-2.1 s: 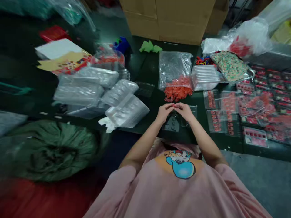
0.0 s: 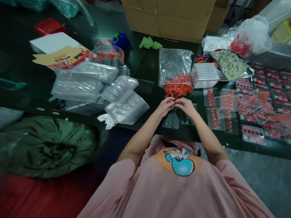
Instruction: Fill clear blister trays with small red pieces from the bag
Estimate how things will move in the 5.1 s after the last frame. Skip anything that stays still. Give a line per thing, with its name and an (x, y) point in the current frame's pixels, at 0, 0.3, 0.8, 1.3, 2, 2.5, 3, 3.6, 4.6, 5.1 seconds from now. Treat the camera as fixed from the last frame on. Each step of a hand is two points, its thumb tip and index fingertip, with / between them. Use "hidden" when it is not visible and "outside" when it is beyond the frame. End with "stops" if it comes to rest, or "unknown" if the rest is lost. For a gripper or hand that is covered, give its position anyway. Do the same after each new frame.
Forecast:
left hand: (175, 103)/(174, 99) (173, 107)/(171, 104) (172, 108)/(172, 105) (175, 110)/(178, 106) (174, 110)/(175, 109) (175, 110)/(177, 109) (175, 110)/(177, 109) (178, 103)/(178, 101) (190, 104)/(192, 106) (191, 103)/(191, 104)
right hand: (175, 105)/(174, 103) (175, 110)/(173, 108) (173, 110)/(172, 109) (177, 111)/(175, 107) (178, 110)/(175, 108) (178, 108)/(178, 105) (179, 102)/(175, 99) (178, 106)/(177, 103) (196, 116)/(194, 113) (196, 116)/(193, 113)

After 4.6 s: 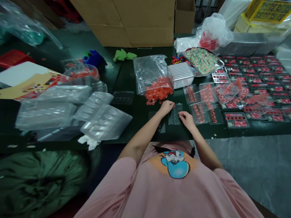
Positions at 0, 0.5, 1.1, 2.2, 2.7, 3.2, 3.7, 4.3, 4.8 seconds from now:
left hand: (173, 105)/(175, 107) (173, 105)/(175, 106) (170, 109)/(170, 107) (174, 108)/(174, 109) (173, 107)/(174, 108) (174, 109)/(174, 109) (164, 109)/(166, 107) (171, 109)/(172, 105) (174, 114)/(176, 114)
right hand: (181, 116)/(178, 114) (180, 116)/(178, 114) (176, 112)/(173, 107) (178, 111)/(177, 109) (178, 112)/(177, 110) (177, 108)/(176, 107) (166, 103)/(163, 103) (173, 109)/(173, 107) (179, 110)/(178, 109)

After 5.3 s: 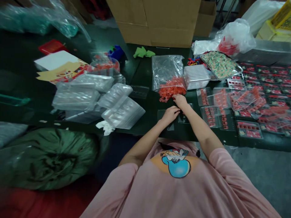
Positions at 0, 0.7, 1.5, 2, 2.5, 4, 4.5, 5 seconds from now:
left hand: (179, 112)/(182, 111) (168, 107)/(167, 107) (164, 110)/(163, 109) (169, 117)/(171, 116) (171, 116)/(173, 117) (170, 119)/(172, 116) (171, 119)/(173, 117) (167, 116)/(168, 112)
right hand: (174, 100)/(172, 98) (169, 110)/(167, 107) (168, 110)/(168, 108) (173, 110)/(172, 110) (166, 103)/(165, 101) (173, 112)/(173, 111) (171, 106)/(169, 105) (164, 105)/(162, 104)

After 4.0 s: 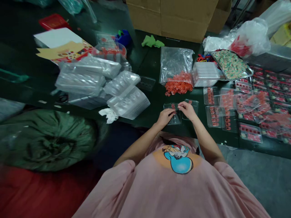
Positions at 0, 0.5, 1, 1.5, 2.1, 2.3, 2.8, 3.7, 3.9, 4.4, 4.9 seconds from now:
left hand: (175, 114)/(177, 111) (175, 114)/(177, 113) (172, 110)/(173, 106) (177, 110)/(175, 110) (176, 112)/(176, 109) (176, 115)/(177, 111) (175, 118)/(176, 117) (169, 115)/(171, 115) (168, 116)/(171, 115) (173, 115)/(174, 113) (166, 103)/(166, 105)
right hand: (178, 107)/(178, 106) (177, 101)/(175, 100) (169, 99)/(168, 97) (177, 109)/(179, 106) (175, 111)/(179, 109) (175, 111)/(178, 110) (178, 112)/(179, 111) (177, 112)/(177, 111) (176, 107)/(175, 107) (167, 95)/(164, 95) (166, 109)/(166, 106)

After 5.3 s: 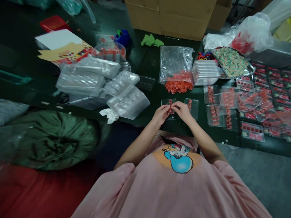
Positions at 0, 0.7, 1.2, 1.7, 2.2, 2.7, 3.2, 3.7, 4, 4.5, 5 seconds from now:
small red pieces: (170, 110) (164, 112) (165, 112) (165, 111) (172, 109) hidden hidden hidden hidden hidden hidden
left hand: (171, 106)/(170, 107) (164, 109)/(164, 109) (168, 117)/(168, 115) (163, 111)/(163, 108) (170, 109)/(169, 107) (169, 108)/(167, 105) (175, 117)/(175, 117) (172, 117)/(173, 117) (172, 114)/(172, 112) (190, 108)/(192, 104) (195, 110)/(195, 106)
right hand: (171, 108)/(171, 108) (174, 88)/(168, 85) (140, 103)/(142, 105) (150, 63)/(144, 54) (174, 111)/(170, 110) (180, 109)/(177, 106) (186, 111)/(184, 108) (185, 94)/(182, 91) (181, 95)/(180, 93) (190, 105)/(190, 105) (196, 105)/(197, 107)

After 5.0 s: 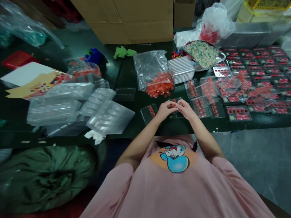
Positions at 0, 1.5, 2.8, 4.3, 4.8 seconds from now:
clear blister tray: (150, 114) (150, 114) (150, 114) (172, 113) (254, 90)
clear blister tray: (176, 108) (176, 108) (176, 109) (174, 112) (253, 90)
left hand: (177, 109)/(177, 106) (172, 108)/(173, 107) (166, 117)/(167, 112) (168, 114)/(160, 104) (173, 116)/(170, 109)
right hand: (175, 104)/(178, 105) (165, 98)/(165, 97) (184, 110)/(182, 108) (178, 111)/(180, 102) (256, 93)/(260, 89)

